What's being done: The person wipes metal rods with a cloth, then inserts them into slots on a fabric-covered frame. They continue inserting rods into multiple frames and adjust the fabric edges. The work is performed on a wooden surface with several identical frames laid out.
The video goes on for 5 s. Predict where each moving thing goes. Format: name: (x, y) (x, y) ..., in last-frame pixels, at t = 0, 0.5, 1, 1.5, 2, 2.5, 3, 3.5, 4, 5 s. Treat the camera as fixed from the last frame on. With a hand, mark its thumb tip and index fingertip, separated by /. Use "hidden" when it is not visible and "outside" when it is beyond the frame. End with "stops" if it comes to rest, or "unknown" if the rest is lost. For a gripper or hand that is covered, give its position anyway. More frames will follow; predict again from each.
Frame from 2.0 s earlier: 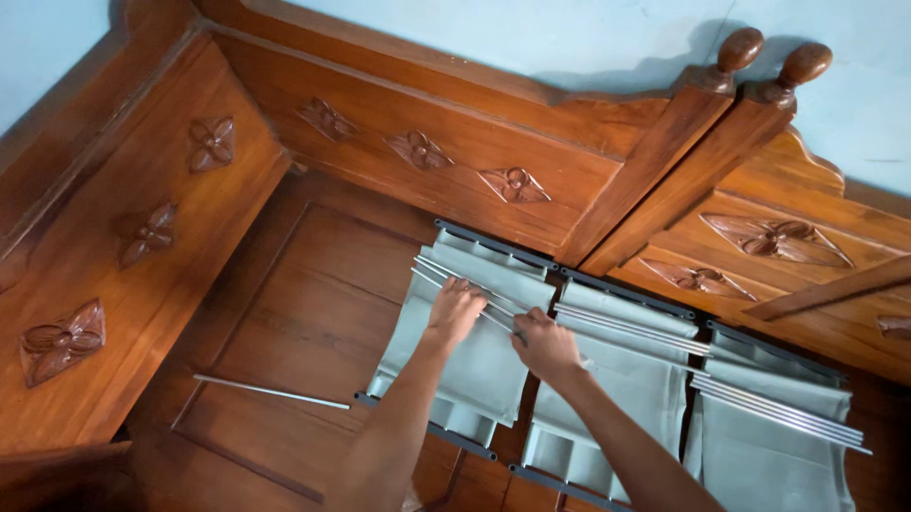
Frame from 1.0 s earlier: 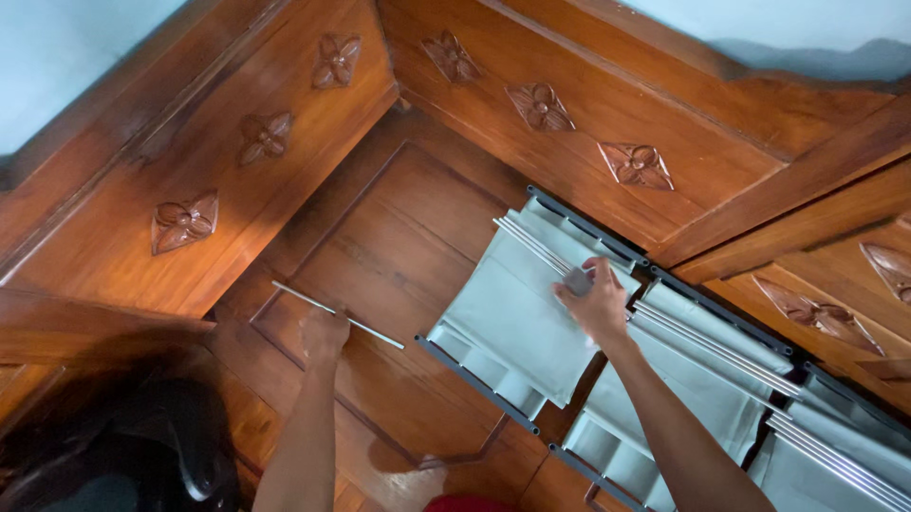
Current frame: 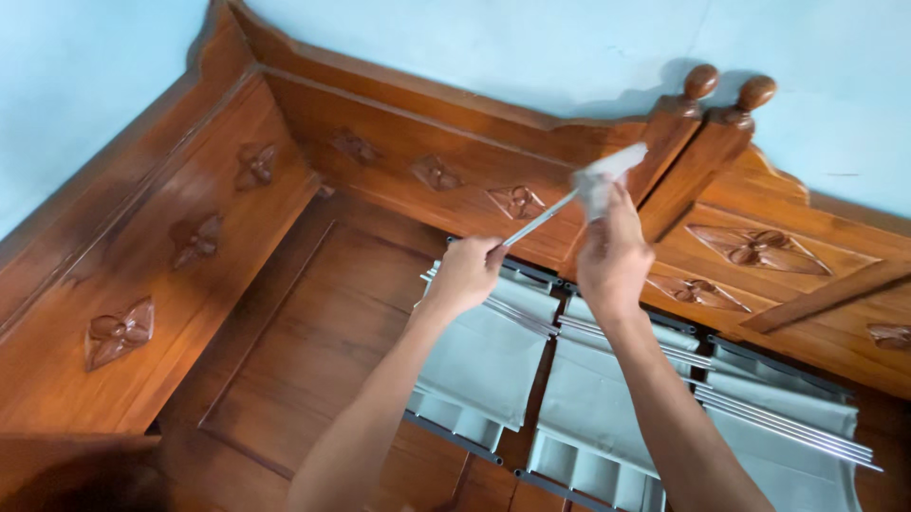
thin silver metal rod: (527, 230) (520, 258) (503, 251) (506, 230) (533, 232) (541, 246) (543, 216) (562, 232) (552, 249) (561, 245)
grey wiping cloth: (602, 179) (523, 276) (528, 266) (565, 259) (565, 250) (539, 267) (602, 187) (579, 208) (591, 216) (563, 233)
left hand: (507, 247)/(506, 248) (504, 259)/(509, 256) (494, 254)/(488, 259) (485, 226)/(487, 225) (519, 232)/(513, 236) (522, 242)/(526, 240) (523, 216)/(525, 224) (536, 242)/(535, 235) (526, 257)/(529, 272) (534, 268)/(540, 268)
right hand: (597, 220)/(602, 186) (546, 276)/(533, 245) (547, 274)/(538, 255) (569, 259)/(565, 238) (583, 256)/(572, 244) (559, 266)/(560, 244) (631, 194)/(619, 188) (614, 197)/(608, 185) (609, 199)/(592, 193) (592, 215)/(572, 216)

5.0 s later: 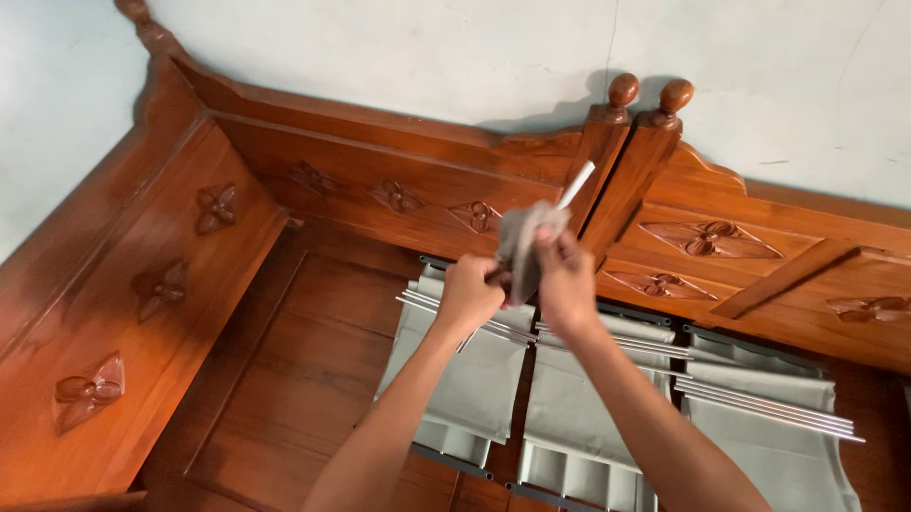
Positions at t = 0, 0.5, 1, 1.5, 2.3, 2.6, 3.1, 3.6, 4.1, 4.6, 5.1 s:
thin silver metal rod: (524, 259) (544, 271) (554, 283) (537, 276) (517, 256) (559, 251) (575, 236) (546, 242) (533, 239) (551, 263) (557, 288)
grey wiping cloth: (525, 247) (525, 257) (525, 260) (513, 276) (567, 267) (581, 251) (666, 202) (601, 212) (517, 254) (524, 277) (523, 299)
left hand: (504, 284)/(510, 283) (514, 238)/(519, 221) (515, 233)/(499, 248) (510, 242)/(510, 239) (426, 225)/(413, 251) (451, 273)/(459, 271) (443, 273)/(450, 273) (477, 279)/(484, 283) (489, 284)/(490, 295) (490, 298)/(493, 294) (487, 298)/(500, 284)
right hand: (549, 227)/(532, 229) (528, 259)/(530, 259) (539, 277)/(545, 262) (525, 275)/(522, 267) (588, 274)/(572, 257) (600, 257)/(585, 244) (691, 204)/(662, 187) (584, 217)/(582, 207) (525, 264)/(531, 249) (527, 286)/(536, 271) (526, 296)/(530, 282)

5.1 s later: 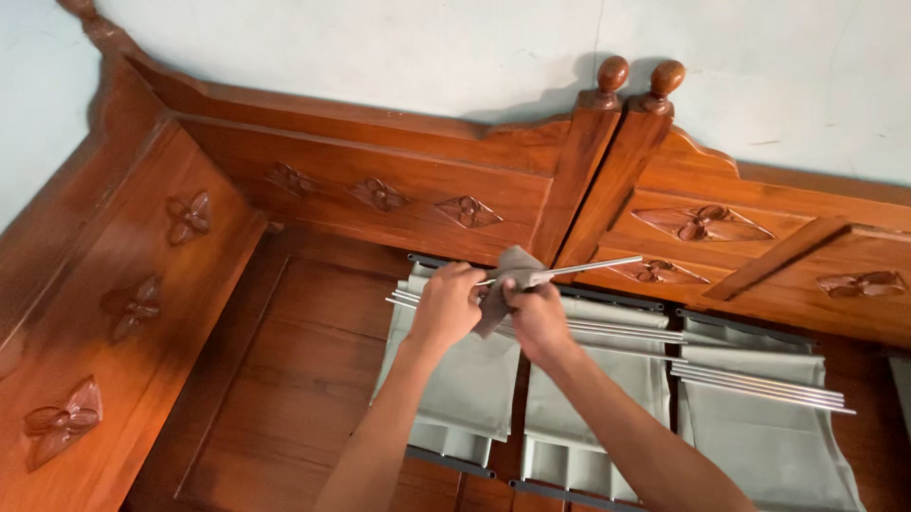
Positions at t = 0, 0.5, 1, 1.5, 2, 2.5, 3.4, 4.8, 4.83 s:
thin silver metal rod: (541, 274) (473, 271) (463, 289) (455, 304) (459, 300) (459, 300) hidden hidden hidden
grey wiping cloth: (508, 287) (496, 274) (508, 306) (518, 331) (654, 345) outside (839, 509) outside outside
left hand: (472, 290)/(483, 275) (437, 277)/(444, 270) (407, 287)/(413, 287) (424, 307)/(422, 311) (427, 302)/(431, 294) (639, 316)/(659, 305) outside outside outside
right hand: (511, 284)/(514, 270) (519, 282)/(494, 276) (526, 314)/(514, 298) (532, 341)/(522, 327) (658, 352)/(665, 328) outside outside/(843, 507) outside outside

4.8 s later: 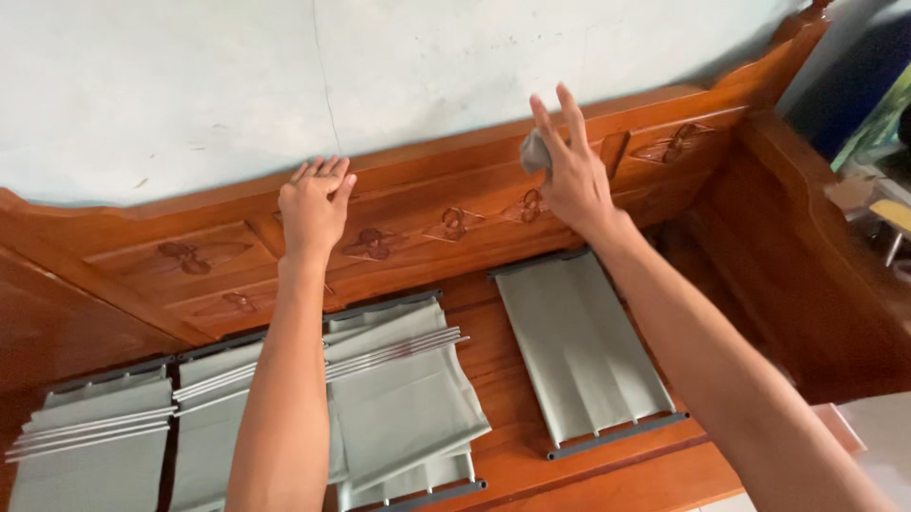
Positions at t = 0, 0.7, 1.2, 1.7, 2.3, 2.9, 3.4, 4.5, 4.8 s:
grey wiping cloth: (535, 151) (547, 139) (549, 142) (609, 209) (678, 254) (710, 313) (693, 324) stops
grey fabric shelf frame with dark ends: (582, 348) (582, 348) (582, 348) (582, 348) (582, 348) (582, 348) (582, 348) (583, 342) (614, 346)
clear spray bottle with black trigger: (634, 275) (634, 275) (634, 275) (634, 275) (634, 275) (634, 275) (681, 260) (706, 292) (706, 292)
left hand: (349, 173)/(343, 157) (422, 166)/(402, 143) (415, 155)/(403, 145) (597, 205)/(586, 212) (658, 255)/(642, 232) (643, 291)/(631, 275) (584, 292)/(576, 281) (511, 319)/(507, 295) (484, 358)/(486, 331)
right hand: (557, 173)/(532, 103) (561, 155)/(537, 100) (568, 165)/(546, 106) (612, 198)/(604, 180) (695, 246)/(692, 231) (698, 291)/(720, 252) (675, 253)/(692, 245) (634, 311)/(633, 307) (641, 289)/(634, 286)

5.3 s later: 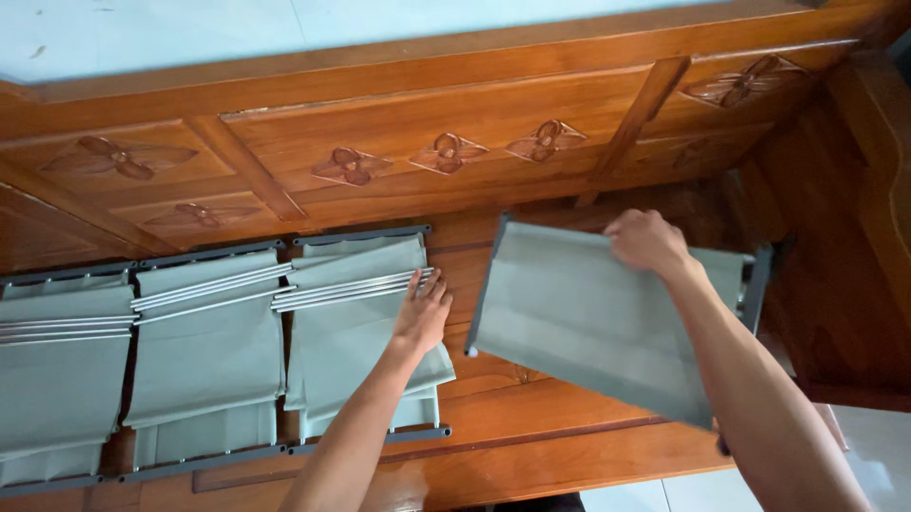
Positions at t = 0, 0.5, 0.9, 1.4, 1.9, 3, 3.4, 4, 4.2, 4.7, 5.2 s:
grey fabric shelf frame with dark ends: (612, 316) (550, 290) (547, 290) (547, 284) (551, 295) (561, 335) (581, 307) (575, 285) (557, 277) (541, 288) (541, 288)
left hand: (435, 313)/(443, 297) (432, 317)/(437, 302) (436, 320)/(438, 308) (460, 300)/(456, 287) (467, 313)/(452, 297) (519, 234)/(507, 207) (462, 254)/(456, 240) (483, 315)/(463, 298) (482, 313)/(461, 291) (448, 303)/(441, 306) (455, 343)/(457, 312)
right hand: (622, 239)/(606, 236) (556, 225)/(546, 223) (549, 241)/(541, 219) (567, 256)/(569, 222) (636, 298)/(651, 275) (533, 228)/(507, 205) (628, 209)/(622, 195) (675, 246)/(685, 241) (656, 261)/(674, 256) (603, 259)/(611, 255) (427, 269)/(432, 262)

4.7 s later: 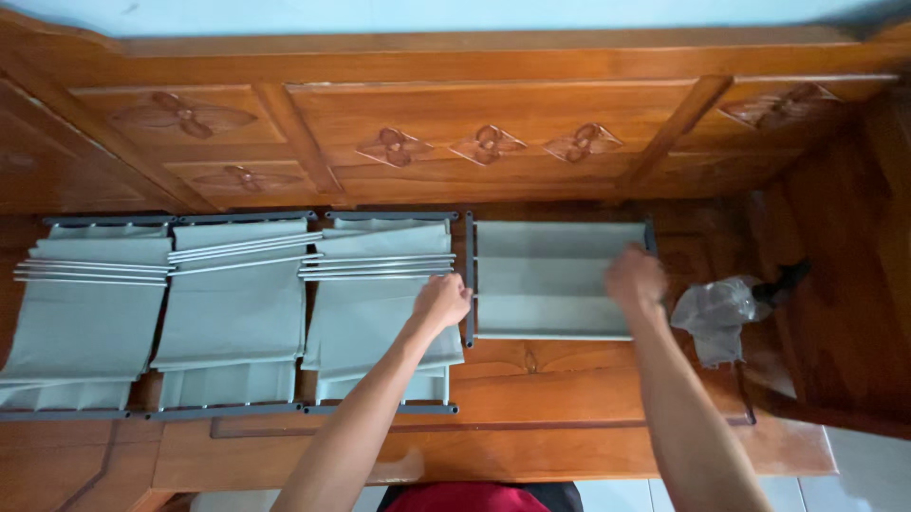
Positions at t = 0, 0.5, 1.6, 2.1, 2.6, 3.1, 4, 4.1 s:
thin silver metal rod: (377, 259) (378, 260) (529, 225) (513, 208) (501, 188) (487, 185) (475, 191) (476, 192)
left hand: (467, 293)/(459, 295) (470, 331)/(475, 302) (499, 251)/(489, 255) (510, 234)/(501, 235) (493, 215)/(487, 213) (481, 213)/(480, 207) (466, 209)/(473, 209) (467, 210)/(475, 207)
right hand: (622, 269)/(630, 266) (450, 257)/(456, 252) (598, 171)/(598, 169) (528, 216)/(527, 174) (499, 186)/(498, 181) (481, 183)/(482, 180) (468, 191)/(472, 183) (468, 191)/(469, 180)

